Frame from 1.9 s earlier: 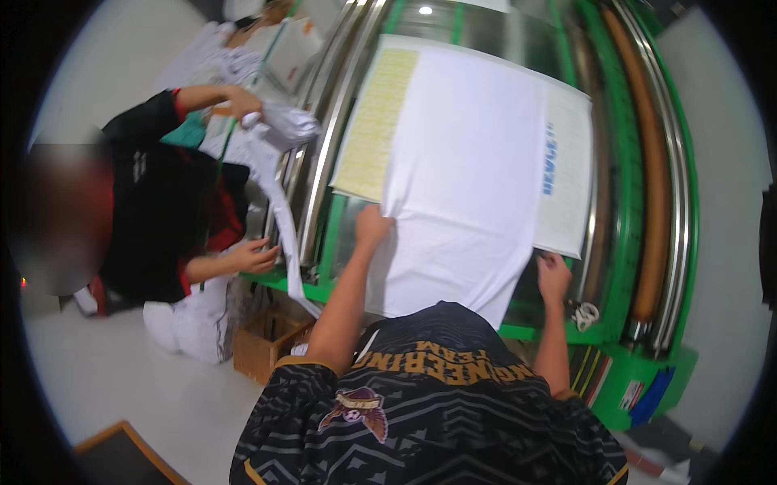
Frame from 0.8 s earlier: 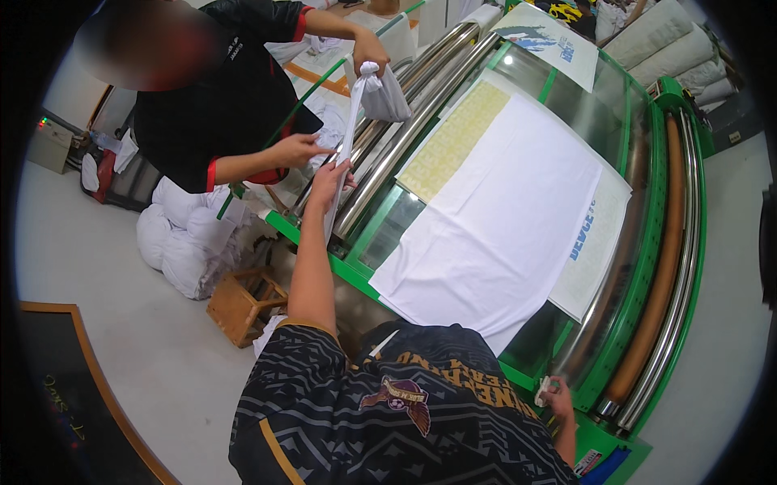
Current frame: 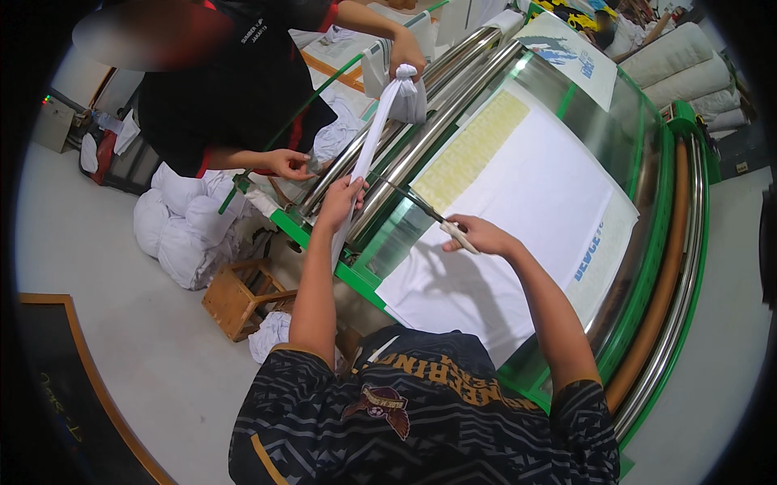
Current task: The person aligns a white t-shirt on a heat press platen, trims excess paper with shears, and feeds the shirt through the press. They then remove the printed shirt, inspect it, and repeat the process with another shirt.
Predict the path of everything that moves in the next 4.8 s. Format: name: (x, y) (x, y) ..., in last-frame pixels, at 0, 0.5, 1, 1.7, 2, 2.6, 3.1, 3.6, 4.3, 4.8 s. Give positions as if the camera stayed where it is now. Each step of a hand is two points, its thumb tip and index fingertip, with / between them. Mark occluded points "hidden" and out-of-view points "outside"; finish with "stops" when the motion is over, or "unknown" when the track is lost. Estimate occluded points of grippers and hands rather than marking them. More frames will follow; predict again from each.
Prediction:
white-handled shears: (437, 218) (390, 190) (393, 192) (415, 210) (434, 218) (530, 361) (540, 388) (546, 391) stops
large white fabric sheet: (516, 224) (516, 224) (516, 224) (516, 224) (516, 224) (516, 224) (516, 248) (515, 244) (518, 234) (518, 233)
long narrow white fabric strip: (344, 224) (340, 237) (343, 244) (343, 256) (340, 267) hidden hidden hidden hidden hidden
left hand: (362, 176)/(367, 188) (358, 180)/(360, 194) (365, 187)/(368, 201) (368, 196)/(369, 209) (350, 200)/(357, 211) (390, 236)/(384, 233) (417, 270)/(405, 257) (438, 244)/(416, 228) (447, 240)/(444, 226) (452, 230)/(450, 224)
right hand: (441, 249)/(445, 225) (396, 218)/(404, 200) (401, 223)/(405, 208) (431, 241)/(433, 235) (439, 249)/(442, 241) (505, 369)/(518, 364) (524, 390)/(539, 393) (546, 334)/(550, 337) (536, 308)/(538, 309) (542, 303)/(541, 305)

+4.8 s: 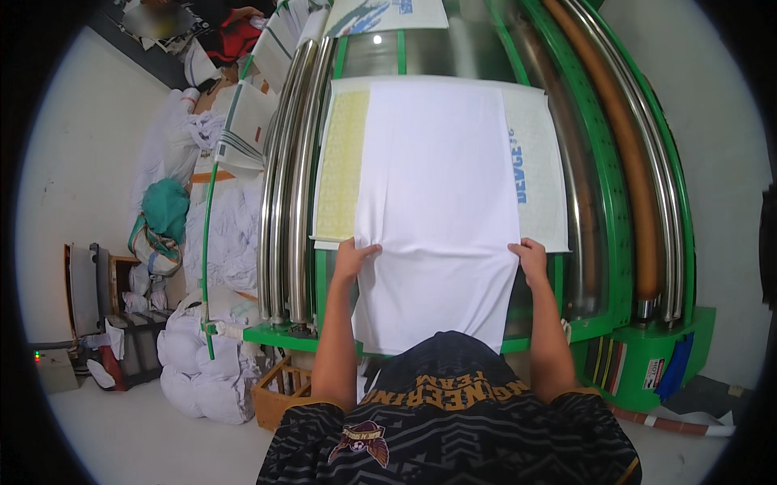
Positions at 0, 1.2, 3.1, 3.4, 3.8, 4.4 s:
large white fabric sheet: (437, 204) (436, 204) (441, 217) (436, 220) (437, 218) (435, 211)
left hand: (378, 248)/(374, 243) (374, 249)/(369, 240) (375, 320)/(371, 310) (369, 333)/(369, 324) (365, 342)/(363, 330) (347, 287)/(333, 284)
right hand: (509, 245)/(510, 247) (512, 245)/(513, 252) (501, 327)/(502, 321) (497, 339)/(497, 332) (501, 345)/(504, 341) (511, 325)/(519, 323)

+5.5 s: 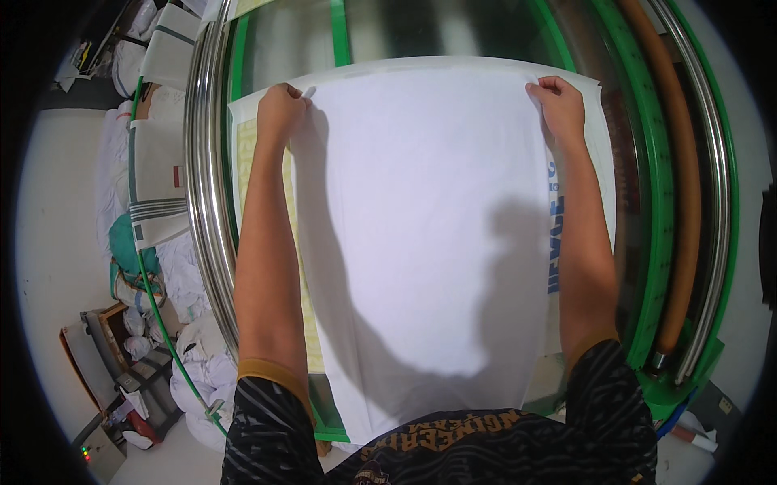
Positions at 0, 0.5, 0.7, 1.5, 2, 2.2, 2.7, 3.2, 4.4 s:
large white fabric sheet: (421, 240) (428, 305) (431, 267) (424, 241) (426, 241) (425, 240) (427, 239) (429, 238) (433, 240)
left hand: (308, 99)/(294, 99) (265, 232)/(261, 214) (258, 175)/(253, 165) (297, 108)/(295, 104) (302, 100)/(297, 95) (299, 99)/(293, 96) (300, 102)/(287, 94) (299, 96)/(289, 87) (355, 126)/(339, 98)
right hand: (527, 87)/(534, 87) (599, 231)/(595, 217) (590, 153)/(587, 139) (525, 86)/(531, 86) (527, 82)/(531, 83) (526, 80)/(531, 82) (527, 85)/(534, 88) (532, 79)/(537, 82) (530, 97)/(538, 85)

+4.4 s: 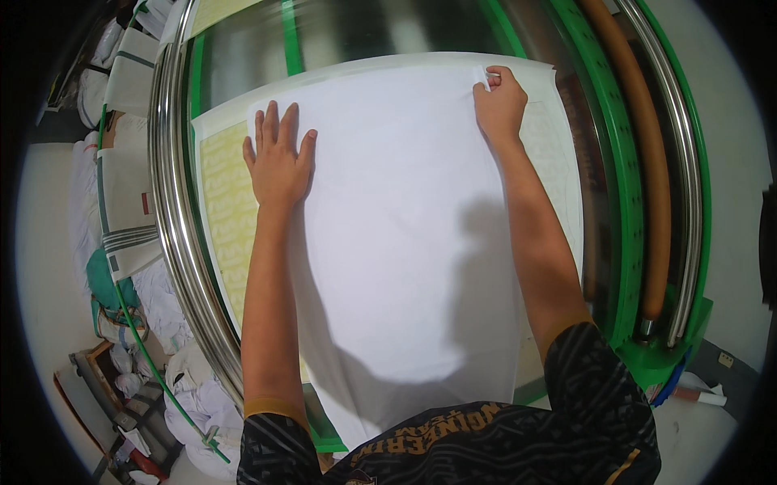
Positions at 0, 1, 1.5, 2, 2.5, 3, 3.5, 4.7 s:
white-handled shears: hidden hidden (560, 383) (560, 383) (560, 383) (560, 383) (560, 383) (579, 355)
large white fabric sheet: (398, 236) (398, 246) (395, 241) (396, 238) (394, 254) stops
left hand: (310, 133)/(294, 107) (309, 131)/(288, 103) (268, 117)/(251, 116) (264, 112)/(247, 106) (297, 122)/(276, 98) (404, 321)/(386, 289) (403, 360)/(387, 339) (478, 377)/(455, 371)
right hand: (479, 85)/(487, 73) (451, 94)/(463, 70) (471, 80)/(485, 74) (477, 74)/(483, 70) (460, 80)/(477, 55) (456, 292)/(463, 254) (455, 334)/(460, 306) (574, 356)/(577, 340)

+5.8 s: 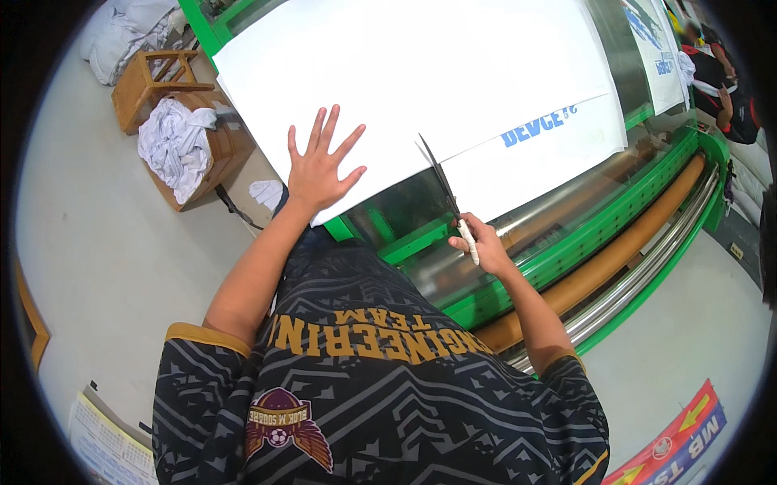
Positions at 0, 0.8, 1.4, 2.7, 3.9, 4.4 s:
white-handled shears: (453, 204) (449, 193) (443, 182) (414, 128) (396, 89) (381, 77)
right hand: (447, 241)/(456, 226) (447, 226)/(456, 218) (440, 216)/(452, 212) (418, 156)/(432, 158) (402, 112)/(419, 118) (386, 100)/(409, 105)

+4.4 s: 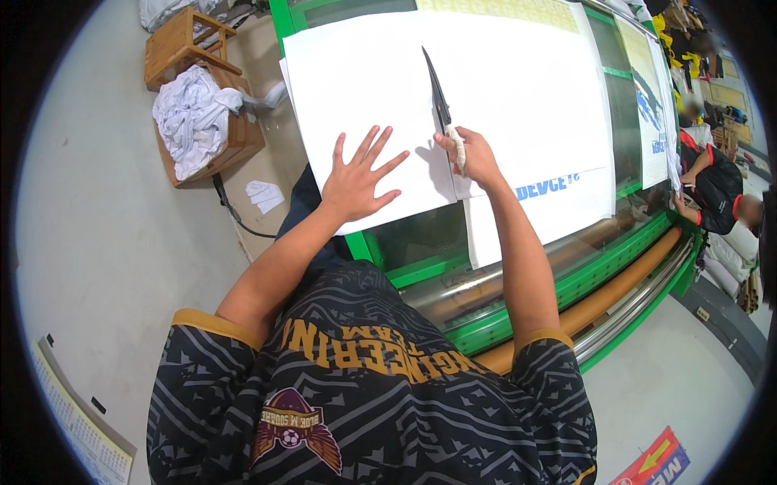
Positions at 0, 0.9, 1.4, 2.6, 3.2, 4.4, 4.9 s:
white-handled shears: (444, 115) (436, 75) (431, 58) (424, 282) (434, 314) stops
white fabric offcut: hidden (363, 107) (363, 107) (359, 100) (361, 155) (272, 188) (207, 173)
right hand: (432, 135)/(444, 145) (422, 88)/(435, 109) (414, 76)/(429, 88) (414, 311)/(440, 296) (389, 163)/(379, 161) (305, 170)/(291, 155) (222, 119)/(218, 131)

